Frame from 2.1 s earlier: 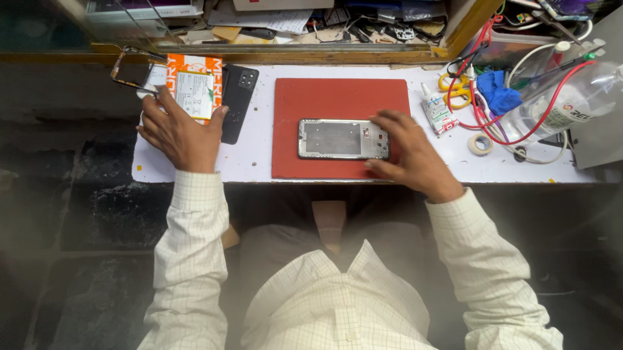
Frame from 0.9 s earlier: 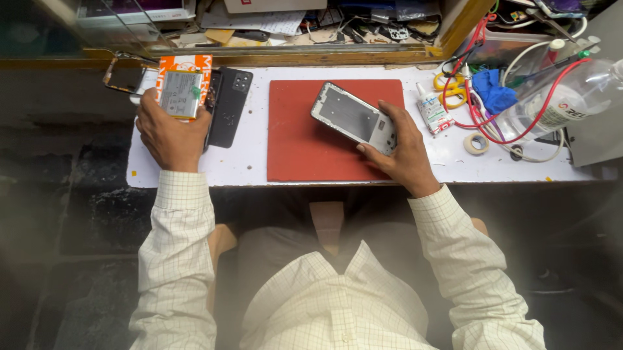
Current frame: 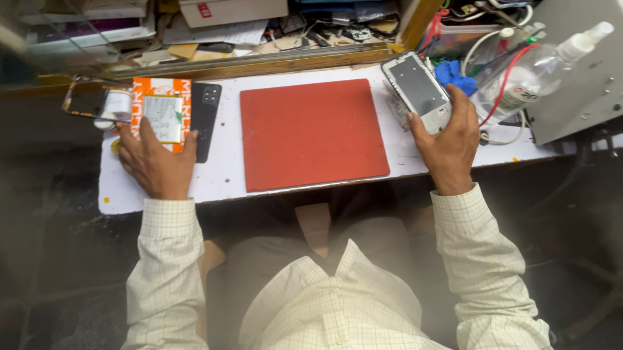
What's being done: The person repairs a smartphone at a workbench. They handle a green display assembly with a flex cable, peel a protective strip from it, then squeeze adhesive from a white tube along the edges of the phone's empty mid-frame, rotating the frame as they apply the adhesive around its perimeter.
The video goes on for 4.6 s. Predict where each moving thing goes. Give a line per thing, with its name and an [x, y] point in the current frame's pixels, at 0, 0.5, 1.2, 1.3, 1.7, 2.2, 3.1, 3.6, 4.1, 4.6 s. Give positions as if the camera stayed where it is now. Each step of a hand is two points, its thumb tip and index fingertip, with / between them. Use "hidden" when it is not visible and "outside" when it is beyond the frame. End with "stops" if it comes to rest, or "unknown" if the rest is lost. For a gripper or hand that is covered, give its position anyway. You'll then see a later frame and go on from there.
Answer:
silver and black phone mid-frame: [418, 92] [438, 89] [437, 96] stops
green display assembly with flex cable: hidden hidden hidden hidden outside [340, 31] [482, 123] [471, 116] [461, 118] [513, 132]
red rubber work mat: [313, 134] [313, 134] [313, 134] [313, 134] [313, 134] [313, 134] [313, 150] [238, 209] [142, 286] [344, 36]
left hand: [197, 129]/[140, 109] [198, 132]/[140, 113] [281, 169]/[253, 142] [282, 160]/[254, 137] [288, 164]/[253, 142] [286, 161]/[253, 135] [292, 135]/[271, 117] [207, 300]/[193, 294] [125, 303]/[127, 282] [241, 79]/[255, 68]
right hand: [412, 115]/[450, 86] [426, 110]/[466, 89] [362, 62]/[376, 43] [334, 1]/outside outside [386, 40]/[377, 38] [529, 174]/[528, 174] [515, 173]/[510, 164] [510, 171]/[502, 162] [554, 196]/[551, 199]

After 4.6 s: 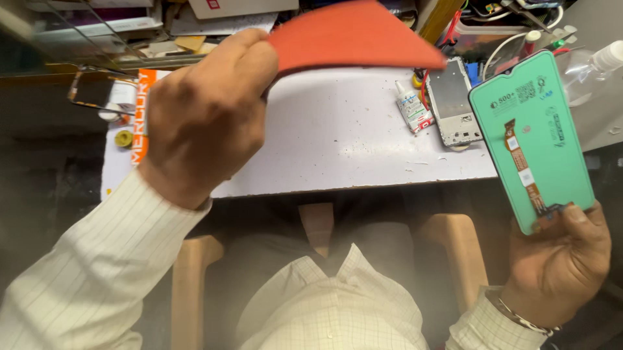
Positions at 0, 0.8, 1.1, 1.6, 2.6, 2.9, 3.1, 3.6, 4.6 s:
green display assembly with flex cable: [531, 142] [566, 178] [557, 171] [342, 135] [324, 115] stops
red rubber work mat: [350, 39] [337, 63] [324, 126] [300, 131] stops
left hand: [243, 78]/[257, 68] [312, 122]/[303, 131] [316, 178]/[311, 181] [317, 155]/[303, 132] [319, 178]/[332, 162] [340, 190]/[333, 165] [343, 194]/[336, 166] [349, 198]/[339, 166] [349, 202]/[336, 161]
right hand: [571, 213]/[568, 216] [593, 254]/[593, 262] [588, 243]/[590, 255] [376, 167]/[377, 164] [373, 158]/[370, 153] [358, 165]/[353, 161] [356, 166]/[352, 161] [358, 163]/[354, 162] [349, 163]/[355, 163]

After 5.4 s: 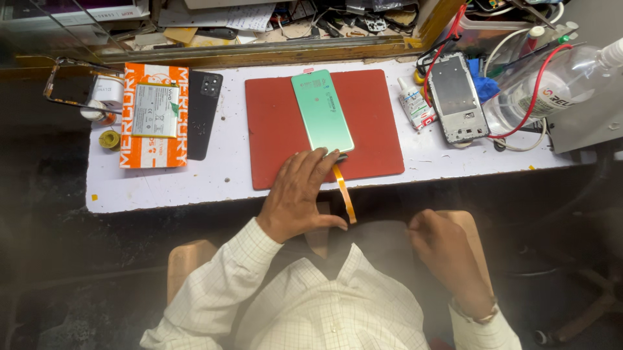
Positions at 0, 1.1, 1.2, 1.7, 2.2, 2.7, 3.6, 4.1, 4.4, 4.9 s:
green display assembly with flex cable: [322, 113] [350, 120] [353, 120] [345, 112] [342, 95] stops
left hand: [346, 231]/[332, 154] [417, 157]/[411, 146] [430, 169]/[422, 138] [359, 96]/[348, 46] [333, 78]/[327, 69] [328, 82]/[335, 58] [358, 62]/[359, 59] [355, 64]/[358, 59] [355, 63]/[356, 56] [361, 69]/[358, 60]
right hand: [415, 235]/[417, 229] [350, 159]/[383, 138] [351, 153]/[385, 131] [381, 102]/[397, 39] [383, 86]/[378, 78] [364, 83]/[357, 83] [358, 84]/[352, 84] [357, 83]/[349, 84] stops

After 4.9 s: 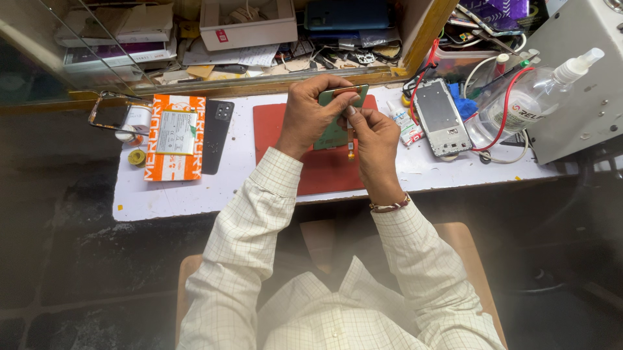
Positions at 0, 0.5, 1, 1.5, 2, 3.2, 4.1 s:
silver and black phone mid-frame: [442, 117] [442, 117] [442, 117] [442, 117] [442, 117] [442, 117] [433, 108]
green display assembly with flex cable: [337, 121] [338, 121] [335, 118] [315, 151] [320, 154] [307, 171] [307, 171]
white tape roll: [449, 157] [449, 157] [449, 157] [449, 157] [447, 155] [339, 221] [325, 219]
left hand: [355, 95]/[352, 88] [357, 100]/[351, 90] [348, 102]/[339, 86] [320, 125]/[304, 103] [320, 141]/[306, 116] [334, 228]/[342, 197] [337, 234]/[324, 200]
right hand: [352, 109]/[345, 112] [349, 114]/[343, 119] [349, 131]/[345, 133] [442, 159]/[467, 148] [429, 157]/[455, 143] [343, 225]/[336, 217] [416, 137]/[448, 111]

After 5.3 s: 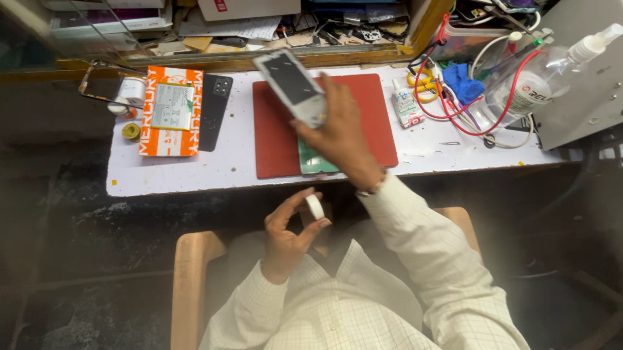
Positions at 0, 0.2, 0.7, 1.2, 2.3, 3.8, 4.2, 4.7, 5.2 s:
silver and black phone mid-frame: [293, 87] [218, 96] [191, 105] stops
green display assembly with flex cable: [313, 157] [313, 157] [313, 157] [313, 157] [313, 157] [314, 132] [308, 132] [318, 116] [326, 122]
white tape roll: [314, 207] [264, 200] [248, 201] [278, 199] [310, 199] [307, 183] [299, 153] [265, 97] [314, 159]
yellow-handled scissors: [426, 84] [426, 84] [426, 84] [425, 84] [466, 66] [440, 104] stops
left hand: [327, 221]/[313, 189] [280, 208]/[256, 185] [266, 207]/[240, 188] [294, 208]/[274, 183] [323, 213]/[309, 185] [314, 195]/[306, 173] [310, 161]/[306, 146] [271, 118]/[259, 88] [321, 177]/[315, 140]
right hand: [295, 123]/[325, 73] [230, 133]/[247, 79] [203, 140]/[215, 94] [441, 101]/[436, 91] [470, 79]/[491, 79] [327, 179]/[326, 168] [329, 159]/[323, 134] [333, 118]/[330, 115] [340, 126]/[353, 120]

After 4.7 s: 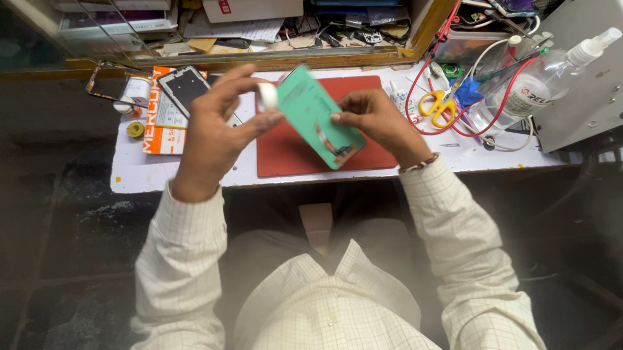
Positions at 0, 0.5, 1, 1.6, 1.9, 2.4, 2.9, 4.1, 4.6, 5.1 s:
white tape roll: [267, 97] [315, 159] [340, 151] [344, 149] [347, 150] [354, 150] [354, 158] [351, 158] [352, 156] [356, 157]
left hand: [273, 118]/[262, 88] [322, 178]/[316, 140] [321, 163]/[314, 148] [331, 153]/[334, 147] [335, 155]/[332, 156] [340, 151]/[342, 147] [347, 156]/[340, 154] [343, 159]/[344, 159] [340, 158]/[346, 152] [341, 158]/[344, 157]
right hand: [334, 119]/[331, 116] [341, 127]/[355, 122] [350, 148]/[344, 136] [342, 163]/[350, 152] [341, 163]/[351, 152] [364, 156]/[362, 143] [364, 166]/[358, 155] [353, 172]/[353, 163] [350, 169]/[352, 156] [346, 170]/[349, 158]

